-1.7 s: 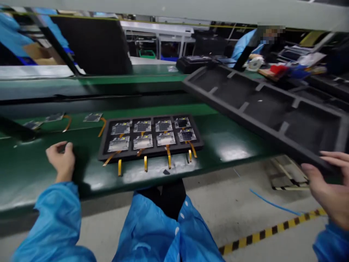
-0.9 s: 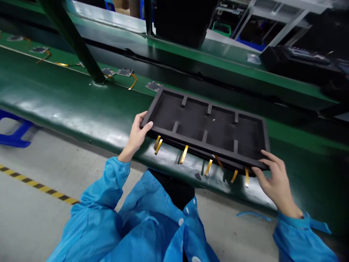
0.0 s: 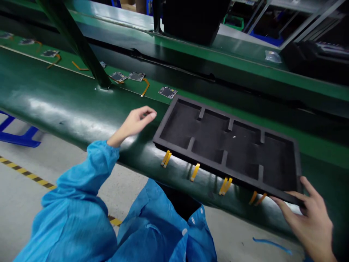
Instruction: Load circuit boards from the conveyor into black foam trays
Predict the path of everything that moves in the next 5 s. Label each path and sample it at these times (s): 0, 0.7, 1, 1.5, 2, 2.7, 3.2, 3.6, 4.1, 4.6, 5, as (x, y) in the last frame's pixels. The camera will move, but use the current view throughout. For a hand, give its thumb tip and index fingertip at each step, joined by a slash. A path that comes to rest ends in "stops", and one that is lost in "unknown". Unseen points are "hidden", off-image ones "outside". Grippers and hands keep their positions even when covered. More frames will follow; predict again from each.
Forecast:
circuit board with orange ribbon: (168, 92) (175, 91) (173, 72) (286, 97) (292, 99) (276, 100) (267, 101) (265, 102) stops
left hand: (156, 115)/(156, 115) (167, 100)/(173, 90) (171, 79)/(167, 73) (260, 99)/(236, 90) (283, 107)/(258, 100) (262, 109)/(244, 105) (270, 109)/(241, 119) (265, 109)/(241, 117) (263, 113)/(240, 116) stops
right hand: (272, 194)/(282, 192) (284, 195)/(280, 189) (308, 169)/(304, 165) (272, 112)/(278, 93) (269, 106)/(276, 106) (276, 108)/(264, 111) (267, 104)/(261, 112) (262, 105)/(261, 118) (266, 107)/(262, 114) stops

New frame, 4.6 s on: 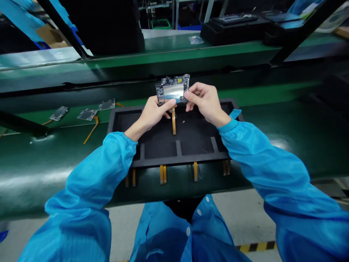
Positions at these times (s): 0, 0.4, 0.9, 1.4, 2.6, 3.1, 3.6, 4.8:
circuit board with orange ribbon: (173, 90) (174, 89) (207, 82) (223, 109) (219, 115) (219, 117) (217, 117) (218, 112)
circuit board with orange ribbon: (107, 104) (107, 104) (107, 104) (107, 104) (107, 104) (122, 102) (131, 101) (165, 84)
left hand: (181, 99)/(174, 103) (181, 98)/(174, 105) (182, 101)/(179, 103) (177, 98)/(171, 103) (146, 87)/(148, 86) unknown
right hand: (176, 92)/(188, 97) (175, 92)/(187, 96) (205, 89)/(219, 92) (224, 112)/(234, 113) (225, 118)/(236, 120) (229, 125)/(234, 120) (233, 123)/(228, 119) (173, 96)/(173, 93)

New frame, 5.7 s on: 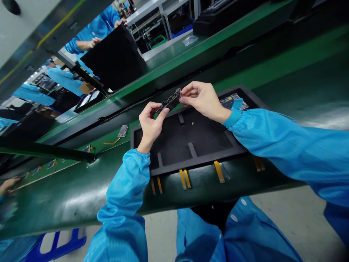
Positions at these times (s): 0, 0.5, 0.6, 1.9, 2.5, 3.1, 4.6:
circuit board with orange ribbon: (170, 101) (169, 100) (168, 100) (170, 102) (263, 81) (245, 125) (247, 125)
left hand: (171, 106)/(161, 109) (165, 107)/(162, 107) (165, 107)/(164, 107) (174, 109)/(173, 116) (174, 113)/(173, 111) (176, 116)/(174, 116) unknown
right hand: (172, 101)/(181, 96) (170, 104)/(180, 101) (170, 104)/(181, 101) (171, 104)/(184, 101) (279, 81)/(289, 81) (249, 121)/(262, 116) (262, 129)/(249, 117)

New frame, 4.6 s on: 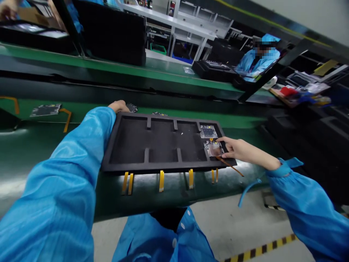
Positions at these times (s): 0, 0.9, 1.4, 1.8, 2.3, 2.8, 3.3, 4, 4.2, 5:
circuit board with orange ribbon: hidden (173, 97) (171, 99) (175, 99) (177, 100) (181, 100) (179, 97) (182, 103) (187, 110) (189, 130)
right hand: (221, 154)/(214, 144) (169, 111)/(176, 110) (181, 102)/(187, 104) (182, 103)/(184, 103) (182, 103)/(183, 107) (183, 99)/(188, 109) (186, 98)/(185, 107) (183, 103)/(189, 109) (189, 110)/(196, 114) (193, 131)/(196, 136)

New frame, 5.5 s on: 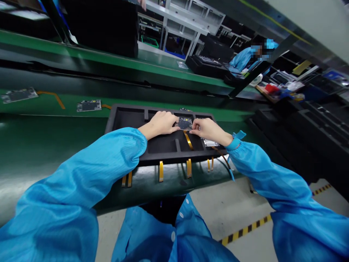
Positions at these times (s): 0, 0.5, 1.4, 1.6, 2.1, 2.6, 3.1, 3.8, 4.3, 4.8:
circuit board with orange ribbon: (89, 106) (89, 106) (111, 82) (116, 76) (184, 94) (187, 99) (191, 94) (197, 133) (187, 137) (186, 137)
circuit board with orange ribbon: (185, 110) (185, 110) (185, 110) (185, 110) (185, 110) (185, 110) (185, 110) (185, 110) (185, 110) (211, 111)
left hand: (177, 128)/(175, 123) (149, 77)/(149, 85) unknown
right hand: (191, 131)/(194, 131) (193, 127)/(198, 129) (232, 125)/(233, 132) (233, 119)/(232, 126) (184, 102)/(184, 96) (183, 102)/(183, 104) (185, 97)/(191, 104) (195, 133)/(203, 136) (205, 129)/(210, 129) (204, 118)/(205, 108)

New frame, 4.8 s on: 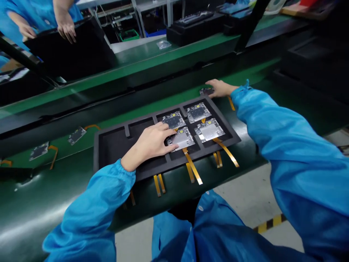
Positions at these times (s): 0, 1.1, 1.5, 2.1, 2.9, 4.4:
circuit board with orange ribbon: (207, 91) (168, 110) (130, 96) (138, 105) (137, 110) (144, 135)
left hand: (175, 144)/(174, 135) (158, 121)/(163, 109) (133, 97)/(133, 97) (142, 106)/(140, 108) (145, 107)/(145, 112) unknown
right hand: (205, 100)/(203, 87) (176, 117)/(151, 90) (150, 98)/(151, 90) (144, 107)/(155, 105) (140, 111)/(155, 112) (154, 136)/(149, 135)

